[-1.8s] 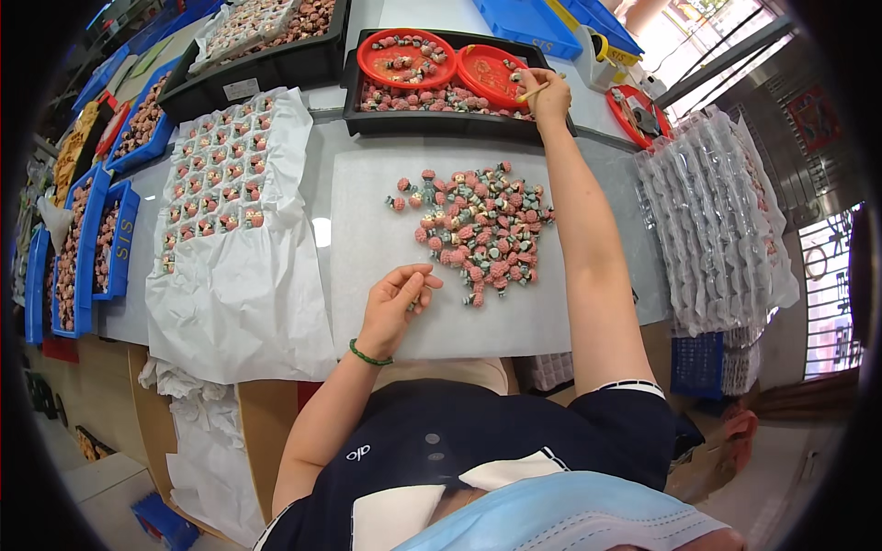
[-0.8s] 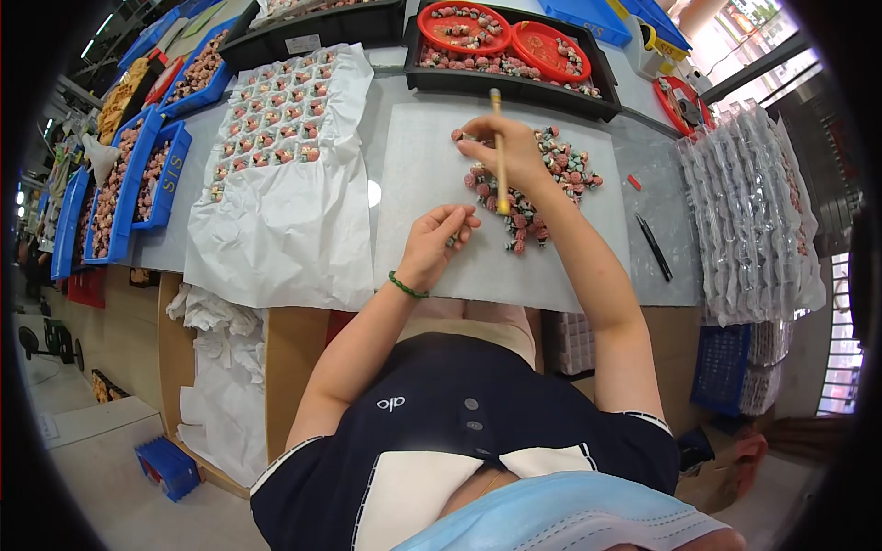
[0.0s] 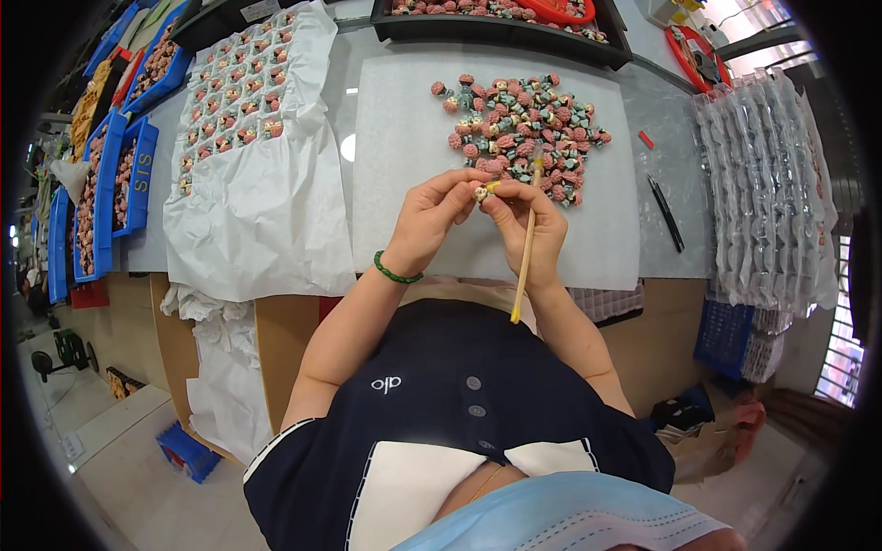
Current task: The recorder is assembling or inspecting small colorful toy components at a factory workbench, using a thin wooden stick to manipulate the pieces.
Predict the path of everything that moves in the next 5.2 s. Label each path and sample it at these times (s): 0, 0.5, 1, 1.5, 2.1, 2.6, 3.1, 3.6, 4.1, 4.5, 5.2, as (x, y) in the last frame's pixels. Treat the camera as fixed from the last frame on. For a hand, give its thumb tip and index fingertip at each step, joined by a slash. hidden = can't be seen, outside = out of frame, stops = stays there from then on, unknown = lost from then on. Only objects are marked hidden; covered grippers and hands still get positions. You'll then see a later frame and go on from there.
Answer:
thin wooden brush with yellow tip: (526, 241) (524, 238) (506, 238) (380, 277) (438, 264) (561, 235) (588, 254) (489, 250) (494, 242) (453, 196) (484, 250)
small pink-haired figurine: (438, 236) (453, 210) hidden hidden hidden hidden hidden hidden hidden (409, 216) hidden
small pink-haired figurine: (481, 194) (480, 199) (454, 198) (384, 222) (157, 182) (201, 183) stops
small pink-haired figurine: (441, 90) (441, 90) (441, 90) (441, 90) (441, 90) (441, 90) (432, 99) (457, 202) (461, 204) (462, 199) (464, 192)
left hand: (468, 183)/(488, 176) (457, 192)/(472, 165) (437, 210)/(440, 186) (311, 256)/(308, 211) (161, 195)/(156, 188) (275, 104)/(262, 84) (443, 101)/(446, 85) (430, 188)/(445, 186) (439, 194)/(454, 181) (406, 192)/(423, 180) (415, 189)/(435, 180)
right hand: (489, 203)/(497, 185) (483, 213)/(504, 190) (455, 215)/(462, 192) (337, 234)/(344, 227) (396, 207)/(396, 200) (521, 190)/(521, 183) (552, 211)/(554, 202) (455, 216)/(459, 202) (458, 221)/(470, 209) (451, 176)/(449, 172) (451, 211)/(461, 202)

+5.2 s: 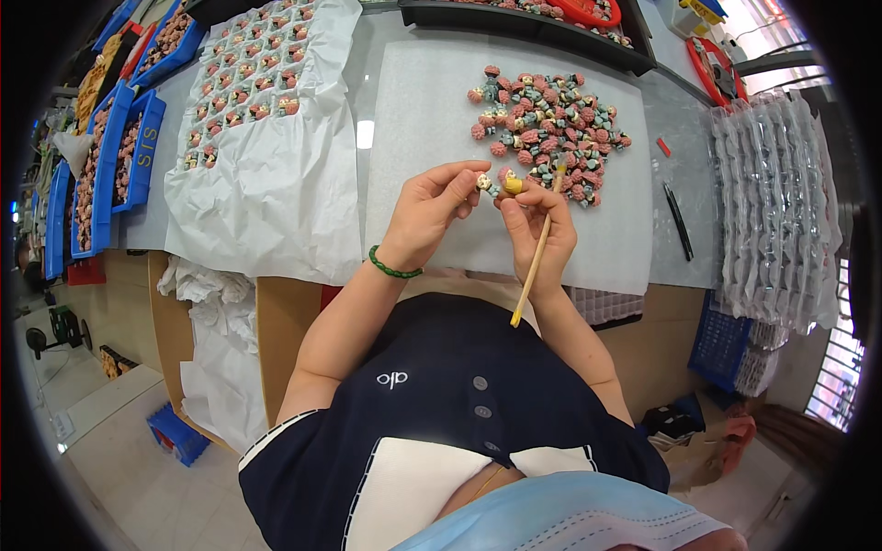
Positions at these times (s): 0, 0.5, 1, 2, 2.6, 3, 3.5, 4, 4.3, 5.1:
thin wooden brush with yellow tip: (539, 248) (538, 247) (548, 245) (612, 219) (573, 268) (601, 225) (595, 238) (681, 226) (682, 237) (562, 229)
black pen-shaped tool: (678, 220) (678, 220) (678, 220) (678, 220) (678, 220) (678, 220) (678, 220) (673, 203) (677, 211) (558, 213)
left hand: (471, 177)/(489, 169) (483, 184)/(501, 178) (481, 181)/(497, 157) (490, 196)/(499, 175) (485, 191)/(492, 178) (491, 195)/(498, 181) (493, 194)/(500, 178) (494, 191)/(499, 180) (498, 195)/(496, 183) (511, 201)/(511, 174)
right hand: (507, 204)/(519, 196) (511, 211)/(522, 209) (513, 216)/(533, 208) (575, 207)/(548, 181) (528, 222)/(528, 221) (545, 205)/(539, 207) (557, 200)/(552, 194) (682, 203)/(691, 195) (686, 215)/(690, 207) (547, 203)/(549, 177)

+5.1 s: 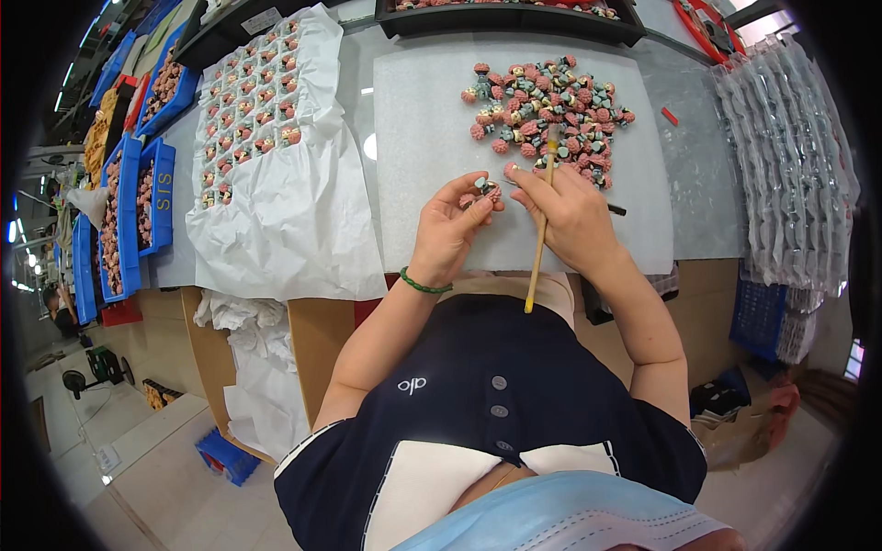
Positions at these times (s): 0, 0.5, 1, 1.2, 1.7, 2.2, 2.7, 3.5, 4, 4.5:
thin wooden brush with yellow tip: (542, 223) (532, 218) (528, 219) (526, 219) (524, 222) (527, 222) (526, 222) (525, 220) (542, 217) (691, 187)
black pen-shaped tool: (568, 200) (561, 200) (560, 201) (560, 201) (562, 203) (564, 202) (563, 203) (563, 202) (568, 203) (687, 165)
small pink-haired figurine: (487, 191) (481, 192) (481, 191) (480, 191) (482, 192) (483, 190) (483, 192) (482, 191) (490, 191) (530, 188)
left hand: (488, 202)/(487, 174) (486, 202)/(483, 179) (486, 202)/(483, 179) (486, 204)/(483, 181) (485, 204)/(483, 181) (488, 204)/(485, 180) (488, 204)/(485, 180) (486, 204)/(483, 180) (492, 203)/(490, 178) (511, 193)/(518, 168)
right hand: (523, 198)/(519, 172) (517, 195)/(514, 180) (512, 197)/(515, 189) (513, 199)/(511, 186) (511, 201)/(509, 185) (515, 200)/(511, 188) (514, 201)/(511, 188) (510, 203)/(509, 188) (524, 193)/(524, 173) (690, 163)/(695, 151)

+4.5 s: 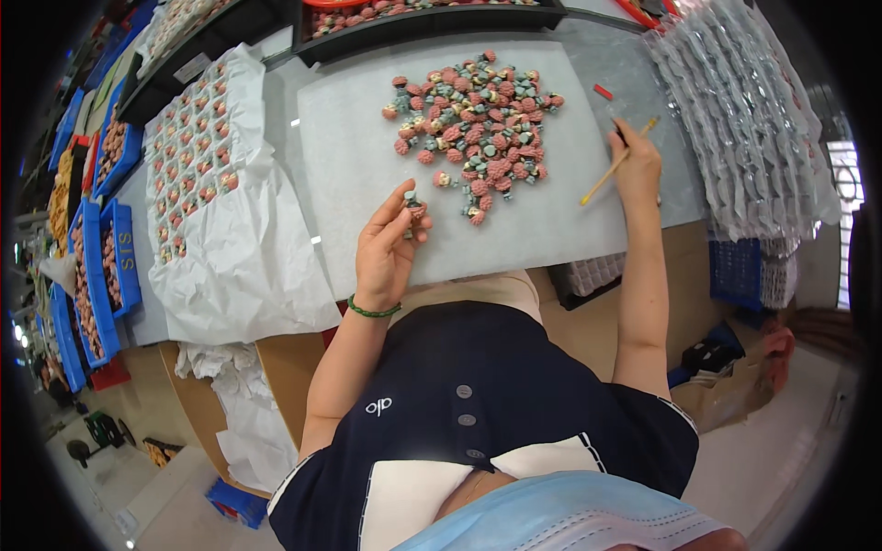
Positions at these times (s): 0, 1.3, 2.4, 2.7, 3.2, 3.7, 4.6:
thin wooden brush with yellow tip: (617, 161) (442, 276) (298, 326) (325, 321) (470, 236) (516, 263) (437, 274)
black pen-shaped tool: (623, 138) (636, 157) stops
small pink-haired figurine: (409, 231) (356, 256) hidden hidden hidden hidden hidden
small pink-haired figurine: (413, 204) (396, 216) (258, 246) (159, 256) (173, 247) (187, 238) (187, 238)
small pink-haired figurine: (404, 145) (404, 145) (404, 145) (404, 145) (404, 145) (399, 148) (428, 206)
left hand: (404, 211)/(412, 183) (348, 221)/(367, 219) (211, 291)/(198, 266) (146, 274)/(135, 267) (190, 230)/(167, 232) (374, 172)/(362, 155) (371, 225)/(382, 206)
right hand: (612, 136)/(617, 122) (392, 231)/(392, 227) (259, 285)/(269, 279) (281, 275)/(290, 269) (425, 176)/(419, 181) (475, 206)/(468, 207) (398, 234)/(412, 221)

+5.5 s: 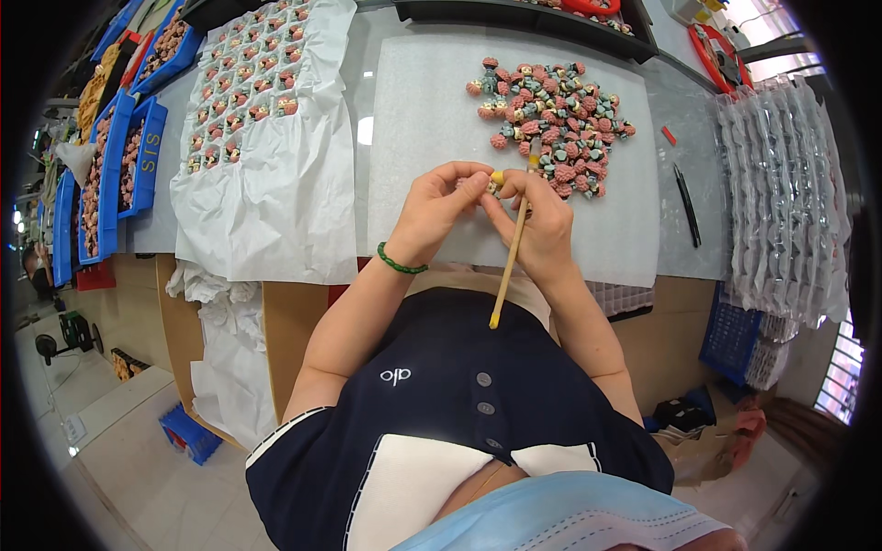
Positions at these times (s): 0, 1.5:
left hand: (479, 174)/(488, 170) (460, 208)/(460, 171)

